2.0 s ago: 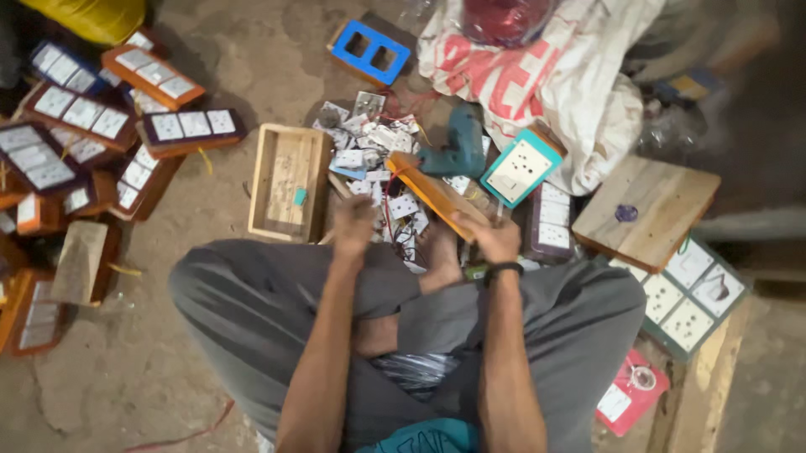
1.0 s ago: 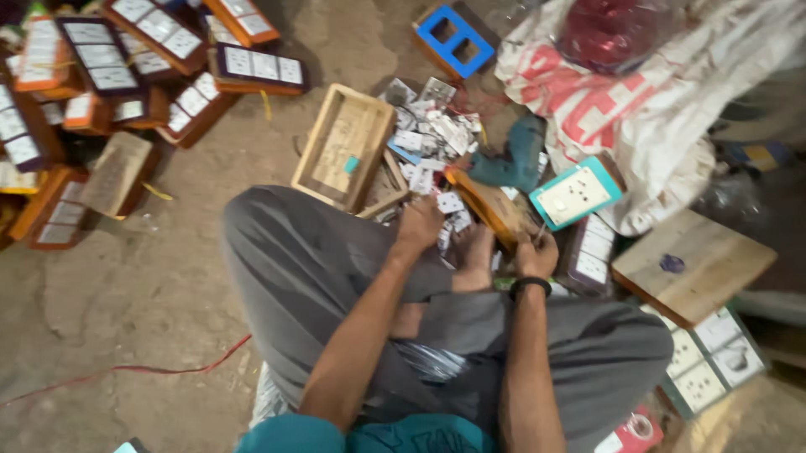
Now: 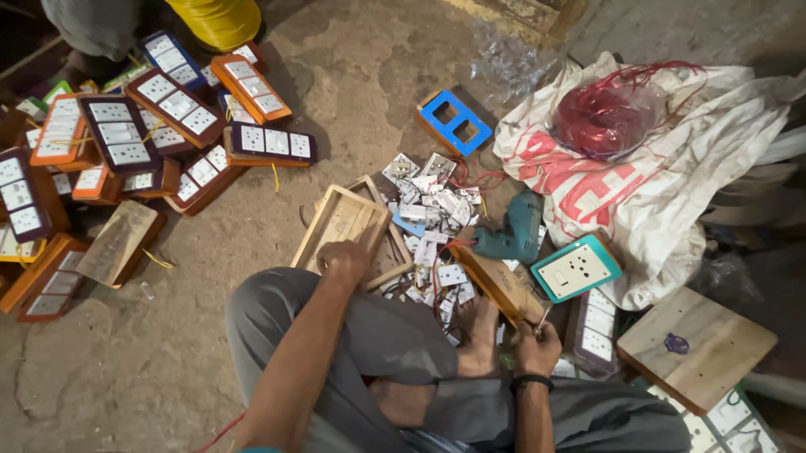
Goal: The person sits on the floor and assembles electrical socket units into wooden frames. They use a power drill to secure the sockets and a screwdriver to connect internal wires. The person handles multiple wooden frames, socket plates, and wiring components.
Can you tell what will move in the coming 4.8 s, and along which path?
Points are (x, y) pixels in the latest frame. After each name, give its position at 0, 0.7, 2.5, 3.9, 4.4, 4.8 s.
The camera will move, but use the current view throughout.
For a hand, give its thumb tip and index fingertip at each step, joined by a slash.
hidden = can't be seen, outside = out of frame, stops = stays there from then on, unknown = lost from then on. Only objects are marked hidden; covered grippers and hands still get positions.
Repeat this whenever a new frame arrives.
long orange wooden switch box: (501, 283) (490, 282) (482, 280) (493, 314) (507, 312) (504, 310)
pale open wooden frame box: (341, 235) (345, 261) (352, 313) stops
thin metal screwdriver: (543, 317) (531, 313) (519, 305) (539, 334) hidden hidden
left hand: (364, 263)/(358, 249) (384, 267)/(381, 252) (283, 198)/(258, 166) (379, 253)/(381, 231) (461, 325)/(454, 299) (464, 316)/(466, 284)
right hand: (522, 323)/(527, 319) (511, 317)/(517, 312) (495, 306)/(506, 313) (513, 343)/(538, 335) (528, 349)/(554, 335) (597, 357)/(606, 362)

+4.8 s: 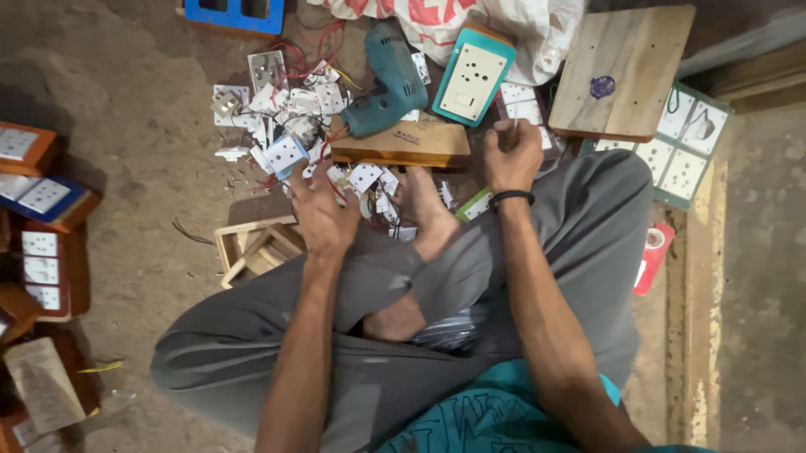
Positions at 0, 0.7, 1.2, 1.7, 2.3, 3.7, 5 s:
orange wooden box with teal plate and cream socket: (475, 76) (452, 63) (434, 66) (446, 64) (239, 179) (199, 183) (290, 172)
teal power drill: (390, 83) (390, 83) (390, 83) (390, 83) (390, 83) (405, 93) (483, 260)
left hand: (348, 192)/(325, 160) (357, 200)/(351, 176) (291, 168)/(289, 154) (310, 159)/(309, 147) (173, 236)/(205, 184) (135, 233)/(160, 184) (266, 242)/(252, 184)
right hand: (493, 131)/(504, 129) (430, 78)/(479, 53) (406, 114)/(446, 63) (440, 105)/(426, 101) (483, 135)/(485, 124) (419, 112)/(417, 109) (495, 345)/(477, 314)

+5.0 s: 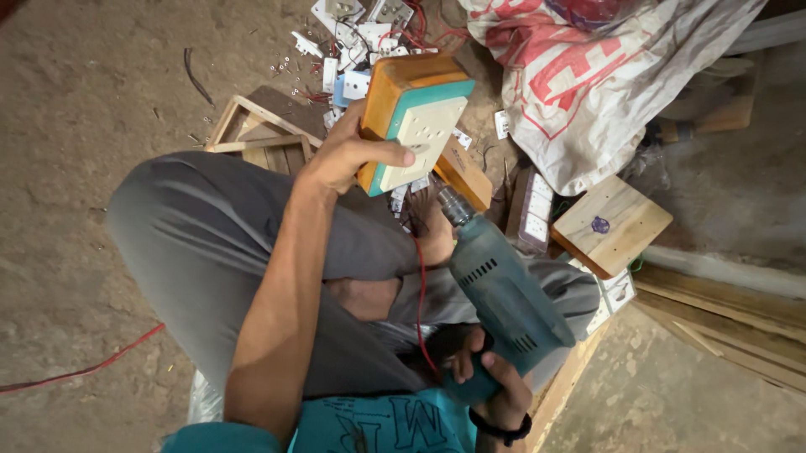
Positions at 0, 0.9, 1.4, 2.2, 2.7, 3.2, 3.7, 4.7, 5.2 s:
orange wooden box with teal plate and cream socket: (416, 122) (407, 130) (405, 130) (410, 136) (406, 139) (407, 142) (426, 166) (428, 174) (425, 181)
teal power drill: (504, 296) (495, 296) (488, 295) (469, 311) (462, 313) (464, 311) (526, 306) (521, 312) (518, 314)
left hand: (405, 158)/(410, 107) (397, 161)/(394, 109) (393, 159)/(394, 109) (401, 161)/(391, 117) (398, 165)/(406, 127) (399, 167)/(406, 123) (411, 190)/(424, 147) (419, 199)/(430, 165) (416, 208)/(428, 173)
right hand: (492, 361)/(481, 331) (487, 357)/(480, 323) (473, 352)/(474, 327) (459, 376)/(463, 345) (450, 376)/(458, 337) (452, 371)/(456, 347) (484, 378)/(482, 346) (478, 376)/(483, 339) (475, 376)/(479, 347)

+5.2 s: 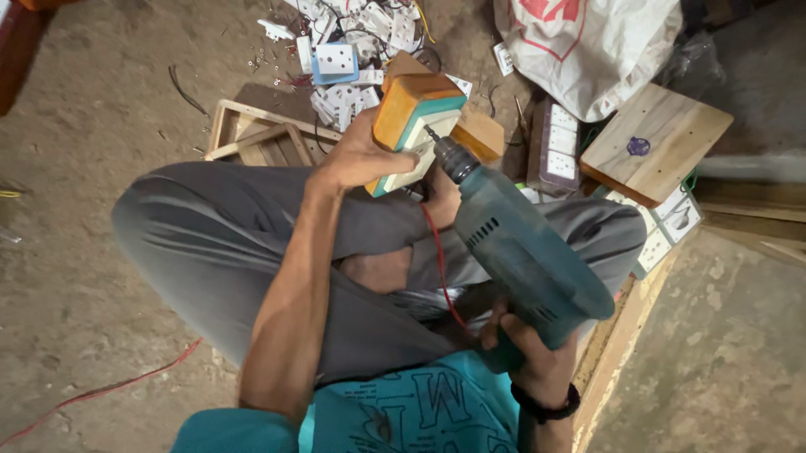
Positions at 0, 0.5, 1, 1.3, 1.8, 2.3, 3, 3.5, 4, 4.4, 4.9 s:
orange wooden box with teal plate and cream socket: (414, 132) (402, 130) (407, 146) (406, 144) (408, 143) (407, 148) (401, 144) (377, 122) stops
teal power drill: (525, 255) (537, 262) (541, 260) (541, 261) (539, 261) (540, 263) (546, 261) (521, 270) stops
left hand: (412, 165)/(417, 122) (399, 164)/(404, 115) (396, 175)/(401, 127) (394, 170)/(400, 120) (396, 172)/(401, 120) (396, 177)/(402, 130) (388, 172)/(398, 120) (372, 144)/(383, 96) (367, 151)/(378, 96) (365, 155)/(384, 106) (362, 151)/(386, 104)
right hand: (512, 323)/(512, 292) (530, 328)/(517, 301) (530, 322)/(519, 295) (530, 323)/(520, 290) (523, 323)/(522, 288) (523, 321)/(520, 288) (525, 329)/(530, 283) (511, 332)/(510, 299) (508, 328)/(508, 294) (502, 326)/(504, 295) (499, 330)/(501, 299)

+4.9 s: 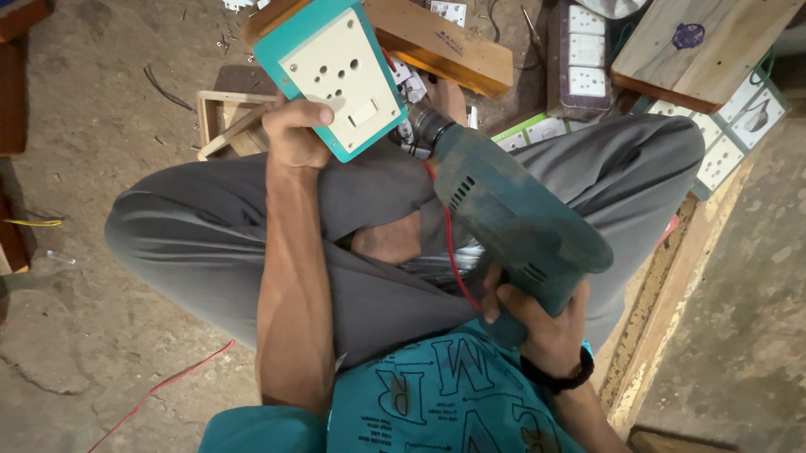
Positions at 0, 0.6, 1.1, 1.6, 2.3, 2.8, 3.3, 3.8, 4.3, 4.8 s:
orange wooden box with teal plate and cream socket: (330, 78) (333, 76) (336, 74) (353, 87) (366, 96) stops
teal power drill: (516, 220) (513, 221) (520, 226) (558, 216) (537, 213) stops
left hand: (320, 116)/(337, 50) (327, 123)/(344, 59) (326, 121)/(338, 51) (343, 131)/(347, 59) (355, 144)/(364, 67) stops
right hand: (504, 290)/(504, 253) (499, 285)/(502, 256) (509, 294)/(514, 249) (543, 294)/(549, 238) (518, 287)/(527, 240) (520, 286)/(525, 242) (518, 286)/(526, 240) (514, 291)/(522, 240) (515, 290)/(522, 243) (519, 287)/(524, 244)

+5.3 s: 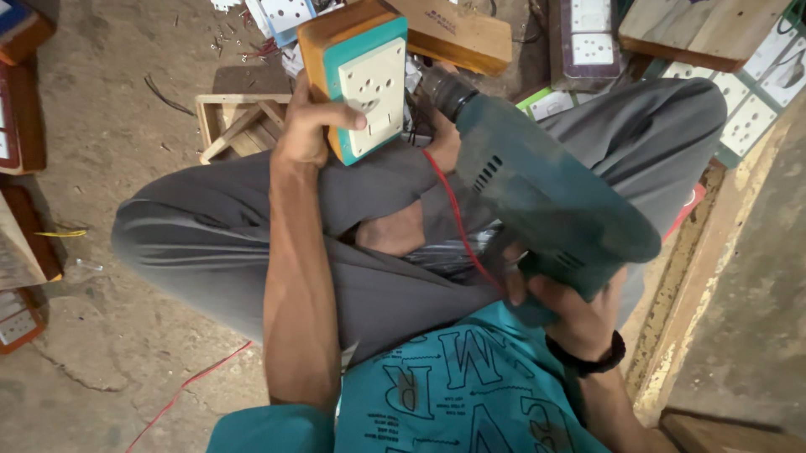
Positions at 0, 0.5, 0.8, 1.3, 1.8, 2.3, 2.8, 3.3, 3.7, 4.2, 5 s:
orange wooden box with teal plate and cream socket: (356, 83) (377, 81) (382, 85) (386, 84) (353, 78) (351, 78) (354, 81) (339, 79) (241, 55) (206, 30) (243, 41)
teal power drill: (552, 199) (528, 203) (511, 203) (513, 198) (539, 200) (492, 209) (491, 211) (516, 193) (549, 6) outside outside
left hand: (352, 124)/(361, 60) (371, 115)/(349, 60) (374, 118)/(371, 69) (380, 112)/(367, 65) (371, 93)/(354, 42) (365, 89)/(353, 45) (367, 89)/(346, 43) (337, 71)/(335, 46) (250, 41)/(237, 25) (182, 49)/(193, 3) (247, 50)/(234, 3)
right hand: (536, 281)/(544, 222) (525, 285)/(526, 225) (512, 283)/(509, 222) (509, 277)/(509, 226) (540, 283)/(534, 221) (506, 279)/(492, 236) (504, 276)/(489, 238) (537, 265)/(516, 214) (585, 60)/(554, 32) outside outside

